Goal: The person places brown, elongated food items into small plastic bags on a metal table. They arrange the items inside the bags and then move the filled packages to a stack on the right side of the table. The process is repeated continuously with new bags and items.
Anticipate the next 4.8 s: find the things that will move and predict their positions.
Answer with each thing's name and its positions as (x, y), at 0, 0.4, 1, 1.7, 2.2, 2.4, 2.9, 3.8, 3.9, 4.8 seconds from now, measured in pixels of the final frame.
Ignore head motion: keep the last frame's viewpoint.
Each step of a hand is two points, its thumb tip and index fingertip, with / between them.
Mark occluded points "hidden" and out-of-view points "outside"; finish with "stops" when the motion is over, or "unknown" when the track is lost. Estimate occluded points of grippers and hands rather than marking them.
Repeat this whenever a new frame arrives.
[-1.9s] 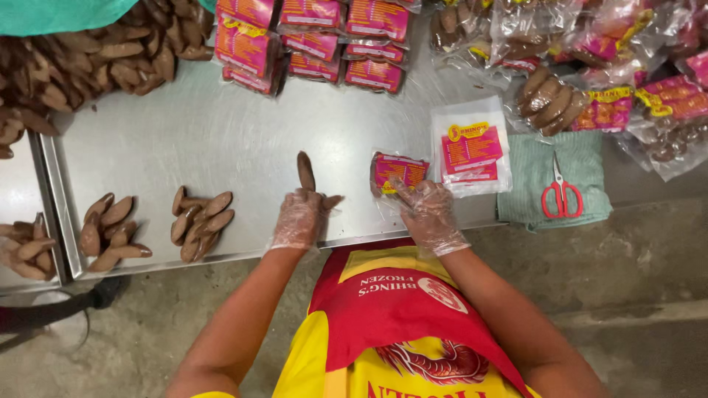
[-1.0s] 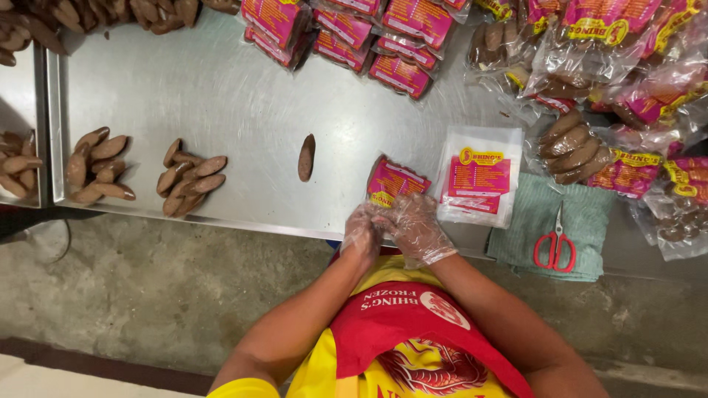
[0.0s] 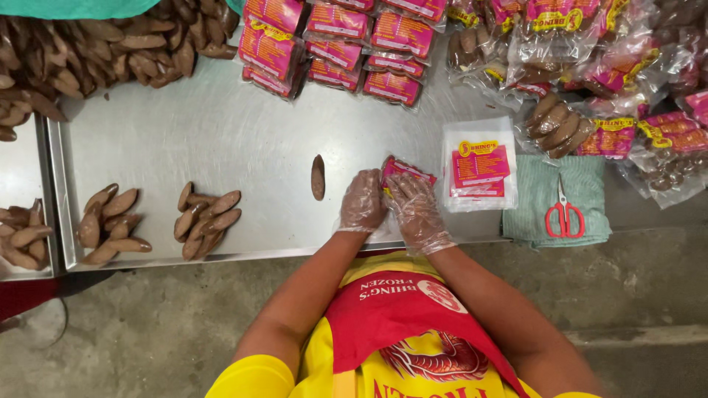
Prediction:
left hand: (380, 191)/(378, 176) (382, 188)/(378, 177) (383, 191)/(382, 171) (392, 199)/(397, 176) (385, 197)/(395, 174) (388, 198)/(396, 176) (330, 192)/(308, 165) (388, 210)/(391, 196) (386, 207)/(393, 200) (383, 211)/(401, 178)
right hand: (393, 203)/(389, 181) (394, 200)/(394, 179) (397, 201)/(395, 184) (402, 202)/(408, 174) (404, 204)/(405, 176) (395, 204)/(403, 178) (398, 204)/(392, 183) (397, 213)/(391, 200) (397, 214)/(389, 199) (414, 226)/(407, 198)

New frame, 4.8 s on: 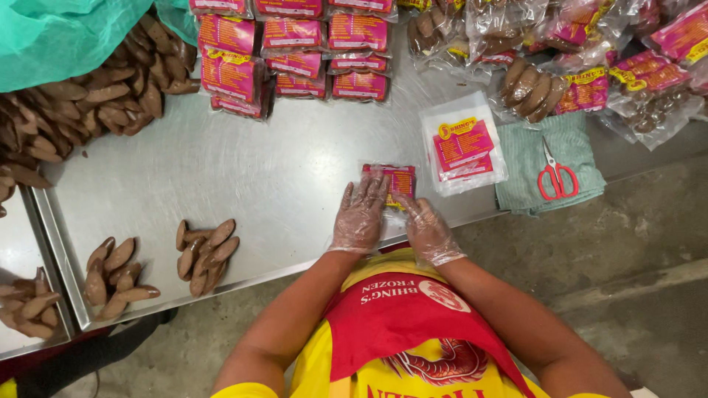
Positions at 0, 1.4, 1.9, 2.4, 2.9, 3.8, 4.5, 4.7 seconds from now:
pink-labelled plastic bag: (388, 186) (428, 214) (459, 221) (437, 252) (391, 205) (368, 197) (359, 197) (359, 202)
left hand: (376, 211)/(385, 175) (401, 215)/(412, 216) (422, 228)/(423, 218) (432, 234)/(441, 238) (375, 174)/(389, 178) (352, 184)/(353, 178) (351, 215)/(352, 209) (346, 205)/(349, 201)
right hand: (409, 219)/(395, 193) (465, 199)/(488, 167) (487, 219)/(463, 193) (443, 230)/(414, 227) (399, 193)/(401, 187) (380, 155)/(370, 171) (368, 215)/(364, 211) (364, 197)/(370, 194)

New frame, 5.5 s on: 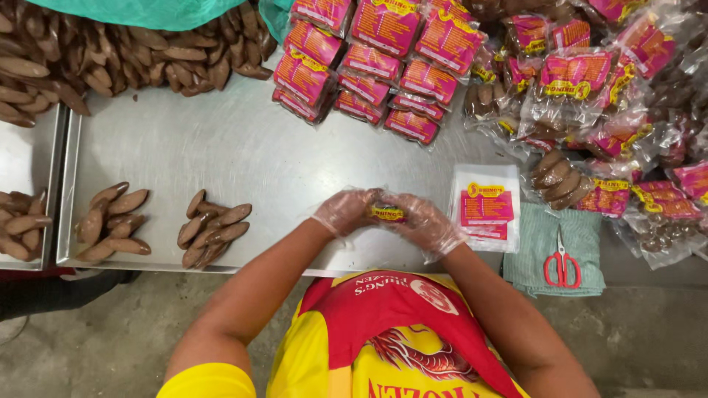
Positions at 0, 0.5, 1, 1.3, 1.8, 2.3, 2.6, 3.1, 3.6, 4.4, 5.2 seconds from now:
pink-labelled plastic bag: (386, 212) (375, 201) (304, 51) (308, 40) stops
pink-labelled plastic bag: (486, 205) (486, 205) (486, 205) (486, 205) (486, 205) (486, 205) (486, 205) (468, 198) (465, 199) (386, 178) (292, 178)
bunch of brown sausage pieces: (212, 230) (212, 230) (212, 230) (212, 230) (212, 230) (221, 206) (289, 198) (318, 204) (307, 200) stops
left hand: (383, 221)/(383, 196) (367, 194)/(369, 188) (283, 42)/(279, 36) (279, 24)/(279, 18) (141, 229)/(139, 226) (207, 197)/(194, 188) (278, 186)/(272, 173) (303, 182)/(302, 165) (460, 216)/(448, 205) (369, 188)/(383, 191) (301, 189)/(302, 168)
right hand: (384, 227)/(381, 197) (382, 202)/(384, 190) (374, 211)/(370, 199) (372, 214)/(368, 201) (374, 208)/(371, 196) (370, 203)/(367, 193) (384, 214)/(385, 204) (458, 225)/(463, 211) (465, 206)/(466, 202) (432, 192)/(405, 196) (305, 198)/(308, 193)

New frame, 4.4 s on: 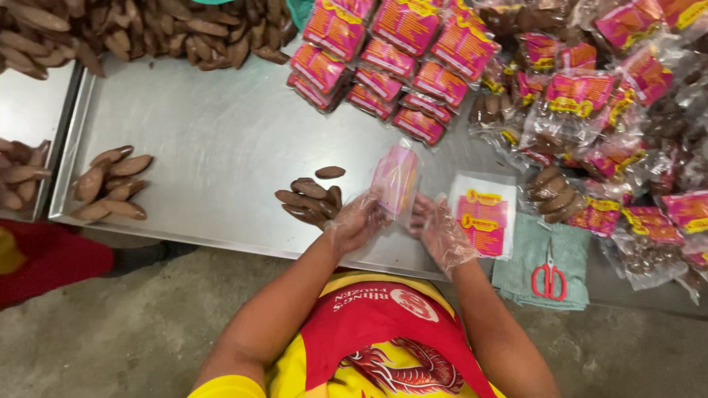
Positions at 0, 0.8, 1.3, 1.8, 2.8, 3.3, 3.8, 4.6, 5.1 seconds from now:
pink-labelled plastic bag: (396, 180) (322, 182) (350, 212) (389, 197) (404, 198) stops
brown sausage piece: hidden hidden (303, 191) (321, 206) (382, 222) hidden hidden hidden hidden
brown sausage piece: hidden hidden hidden hidden hidden hidden (355, 205) (383, 222) hidden
left hand: (377, 188)/(390, 192) (310, 184)/(313, 163) (287, 233)/(294, 213) (310, 210)/(319, 203) (378, 227)/(383, 228) (370, 214)/(376, 206) (349, 221)/(367, 215) (383, 218)/(388, 221) (325, 207)/(328, 205)
right hand: (440, 197)/(412, 199) (314, 194)/(317, 189) (355, 219)/(343, 205) (384, 221)/(374, 202) (388, 212)/(382, 193) (397, 216)/(388, 191) (399, 209)/(396, 180) (395, 214)/(390, 199) (408, 218)/(399, 193)

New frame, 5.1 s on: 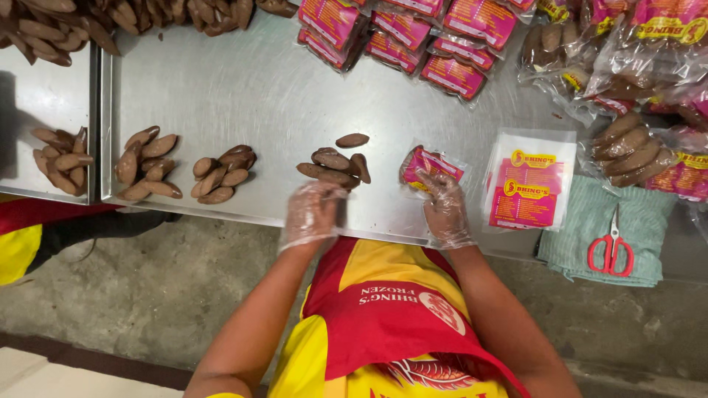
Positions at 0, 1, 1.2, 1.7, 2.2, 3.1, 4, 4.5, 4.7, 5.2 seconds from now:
pink-labelled plastic bag: (431, 171) (433, 177) (432, 180) (429, 184) (444, 186) (426, 191) stops
brown sausage piece: hidden (379, 205) (401, 212) (414, 208) hidden hidden hidden hidden hidden hidden
brown sausage piece: hidden (334, 201) (334, 201) (334, 201) (334, 201) (336, 200) (338, 207) (342, 209) (348, 208) (391, 229)
left hand: (332, 196)/(338, 192) (363, 207)/(362, 204) (389, 218)/(386, 213) (416, 213)/(417, 211) (426, 229)/(429, 214) (343, 201)/(346, 193) (354, 215)/(350, 191) (351, 209)/(344, 196) (357, 205)/(360, 197) (386, 239)/(393, 218)
right hand: (432, 201)/(421, 174) (430, 198)/(427, 173) (430, 200)/(427, 171) (428, 224)/(424, 195) (438, 231)/(432, 198) (447, 201)/(439, 198) stops

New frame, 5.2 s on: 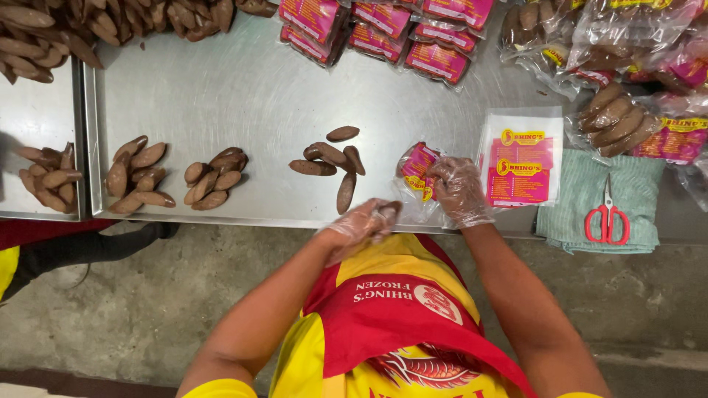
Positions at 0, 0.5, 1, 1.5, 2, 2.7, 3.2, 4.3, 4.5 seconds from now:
brown sausage piece: (386, 212) (402, 209) hidden hidden hidden hidden hidden hidden hidden
left hand: (383, 224)/(389, 203) (395, 217)/(394, 220) (407, 207)/(408, 203) (401, 201)/(402, 203) (339, 204)/(338, 197) (410, 195)/(417, 199) (353, 178)/(353, 166) (401, 204)/(406, 191) (349, 183)/(355, 162)
right hand: (438, 182)/(430, 175) (439, 184)/(433, 182) (408, 190)/(390, 180) (401, 185)/(390, 180) (408, 208)/(411, 173) (414, 203)/(411, 183) (411, 207)/(413, 178) (406, 196)/(406, 183) (411, 204)/(406, 176)

